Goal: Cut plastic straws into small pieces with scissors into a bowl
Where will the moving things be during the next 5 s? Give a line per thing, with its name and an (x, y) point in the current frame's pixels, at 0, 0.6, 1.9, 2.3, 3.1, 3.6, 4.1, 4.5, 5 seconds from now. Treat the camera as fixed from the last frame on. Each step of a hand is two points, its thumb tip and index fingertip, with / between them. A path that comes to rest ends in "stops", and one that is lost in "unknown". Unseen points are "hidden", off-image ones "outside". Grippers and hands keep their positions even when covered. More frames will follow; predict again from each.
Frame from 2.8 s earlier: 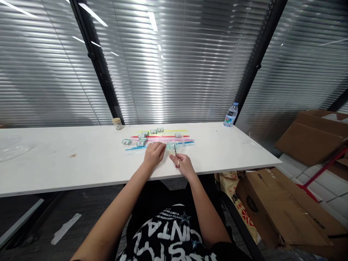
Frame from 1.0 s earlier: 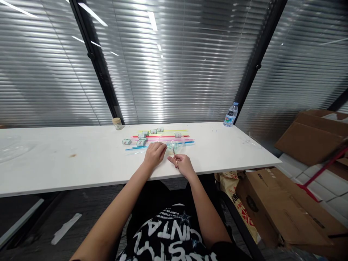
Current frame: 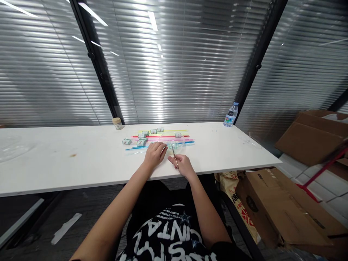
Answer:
small metal scissors: (175, 156) (174, 157) (174, 157) (174, 156) (175, 157) (176, 157) (185, 145) (192, 136) (187, 138)
left hand: (166, 148)/(167, 147) (167, 149)/(168, 148) (167, 149)/(168, 149) (167, 149)/(168, 149) (161, 151)/(164, 151) (158, 150)/(161, 151) (156, 132)/(154, 137) (157, 131)/(158, 137) (166, 137)/(166, 139)

